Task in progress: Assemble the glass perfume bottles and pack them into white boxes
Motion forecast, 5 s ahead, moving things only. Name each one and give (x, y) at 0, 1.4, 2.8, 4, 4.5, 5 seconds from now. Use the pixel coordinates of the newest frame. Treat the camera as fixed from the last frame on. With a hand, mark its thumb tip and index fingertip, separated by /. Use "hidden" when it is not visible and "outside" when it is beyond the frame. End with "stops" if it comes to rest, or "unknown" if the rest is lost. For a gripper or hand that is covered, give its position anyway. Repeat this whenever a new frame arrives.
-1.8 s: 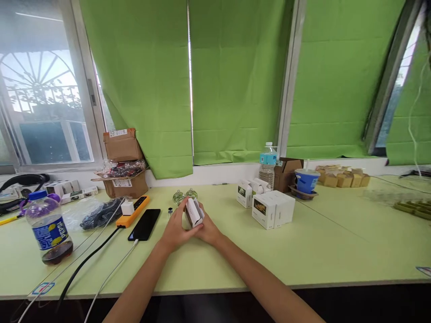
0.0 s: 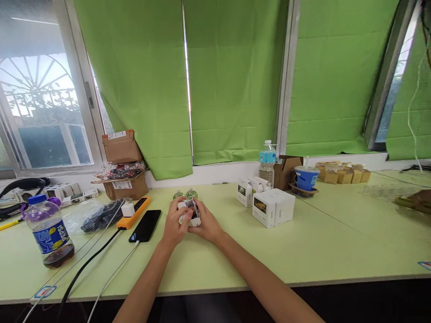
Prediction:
white perfume box: (190, 214) (196, 217) (196, 218) (196, 219) (197, 220) (226, 213)
right hand: (187, 228)/(192, 198) (198, 210)/(204, 206) (199, 203)/(200, 199) (196, 206)/(195, 206) (194, 209)/(192, 206) (225, 197)/(226, 198)

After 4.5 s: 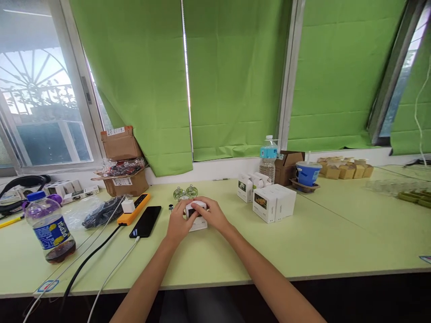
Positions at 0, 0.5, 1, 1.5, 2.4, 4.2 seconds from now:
white perfume box: (197, 216) (226, 208) (251, 212) (257, 209) (260, 208) (260, 208)
round glass perfume bottle: hidden hidden hidden (184, 200) (184, 200) (204, 203)
left hand: (197, 211)/(196, 202) (191, 211)/(193, 205) (188, 212)/(193, 208) (180, 208)/(183, 201) (173, 210)/(176, 204) (173, 214)/(175, 208)
right hand: (194, 205)/(192, 202) (225, 193)/(226, 194) (250, 197)/(254, 197) (257, 202)/(258, 197) (226, 231)/(222, 231) (199, 209)/(205, 198)

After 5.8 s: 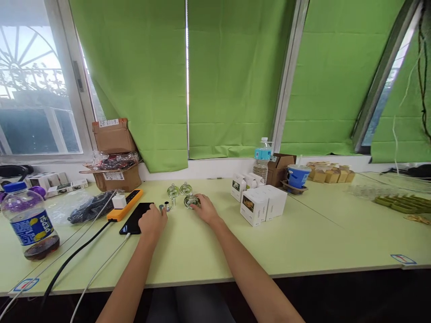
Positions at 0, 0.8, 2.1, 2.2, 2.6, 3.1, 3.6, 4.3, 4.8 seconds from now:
round glass perfume bottle: (191, 201) (190, 201) (188, 203) (188, 203) (187, 204) (188, 203) (184, 207) (180, 210) (179, 209)
small spray pump with tube: hidden hidden (182, 210) (181, 210) (181, 211) (183, 211) (175, 197) (175, 201) (176, 203)
left hand: (164, 209)/(155, 211) (179, 215)/(179, 216) (183, 216)/(185, 217) (183, 216)/(184, 217) (183, 215)/(185, 216) (188, 213)/(190, 216) (180, 198)/(178, 192) (180, 199)/(180, 199) (182, 205)/(181, 201)
right hand: (192, 206)/(194, 198) (192, 206)/(192, 200) (189, 209)/(188, 194) (189, 208)/(188, 193) (187, 206)/(187, 193) (187, 206)/(186, 196) (180, 211)/(179, 204) (175, 213)/(173, 204) (178, 213)/(174, 203)

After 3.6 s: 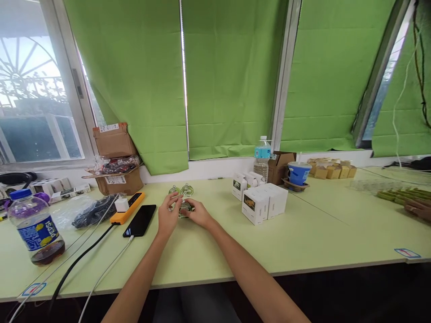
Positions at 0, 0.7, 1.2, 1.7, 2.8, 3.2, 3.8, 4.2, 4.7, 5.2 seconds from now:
silver bottle cap: (163, 209) (163, 209) (163, 209) (163, 209) (163, 209) (163, 209) (164, 208) (163, 210) (169, 204) (163, 200)
left hand: (181, 199)/(179, 194) (181, 201)/(181, 200) (184, 206)/(183, 202) (183, 207)/(181, 203) (170, 199)/(168, 194) (169, 206)/(160, 203) (167, 210)/(165, 209) (167, 213)/(165, 213) (171, 204)/(170, 203) (169, 196)/(167, 195)

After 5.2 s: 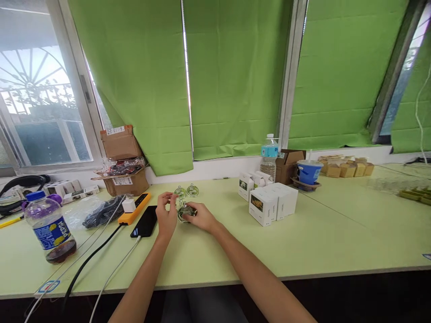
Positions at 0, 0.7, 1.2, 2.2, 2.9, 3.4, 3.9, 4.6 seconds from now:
silver bottle cap: (169, 201) (178, 206) (180, 209) (187, 204) (186, 201) (171, 203) (173, 206) (175, 209)
white perfume box: (245, 187) (245, 187) (245, 187) (244, 190) (208, 204) (213, 204) (205, 208) (205, 209)
left hand: (175, 197)/(172, 195) (186, 202)/(185, 200) (187, 205)/(187, 203) (191, 211)/(189, 200) (193, 214)/(189, 200) (186, 202)/(177, 203) unknown
right hand: (185, 217)/(185, 214) (184, 218)/(179, 212) (185, 217)/(180, 210) (245, 180)/(246, 173) (204, 213)/(200, 213) (200, 215)/(198, 215) (201, 211)/(208, 204) (199, 215)/(207, 206)

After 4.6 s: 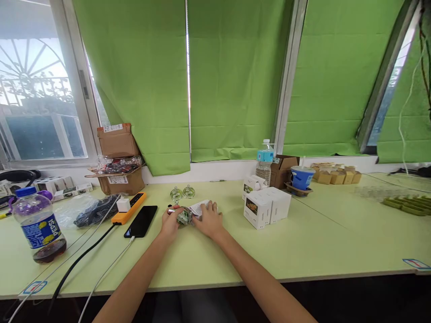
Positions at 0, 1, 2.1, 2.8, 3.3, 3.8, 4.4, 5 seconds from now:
round glass perfume bottle: (183, 216) (192, 225) (194, 219) (197, 223) hidden hidden hidden hidden
silver bottle cap: (170, 210) hidden (185, 219) (188, 223) (189, 222) hidden hidden hidden
white perfume box: (200, 211) (203, 214) (202, 215) (206, 218) (203, 221) (200, 222) (197, 224) (196, 224)
left hand: (185, 209)/(179, 207) (200, 235)/(197, 219) (196, 225)/(193, 216) (197, 228)/(196, 216) (195, 229)/(197, 213) (193, 230)/(196, 214) (193, 228)/(193, 208) (196, 229)/(196, 210)
right hand: (194, 217)/(202, 208) (201, 221)/(201, 206) (203, 209)/(204, 209) (215, 209)/(216, 206) (213, 209)/(215, 208) (210, 211)/(213, 210) (206, 212)/(209, 210) (206, 211)/(208, 211)

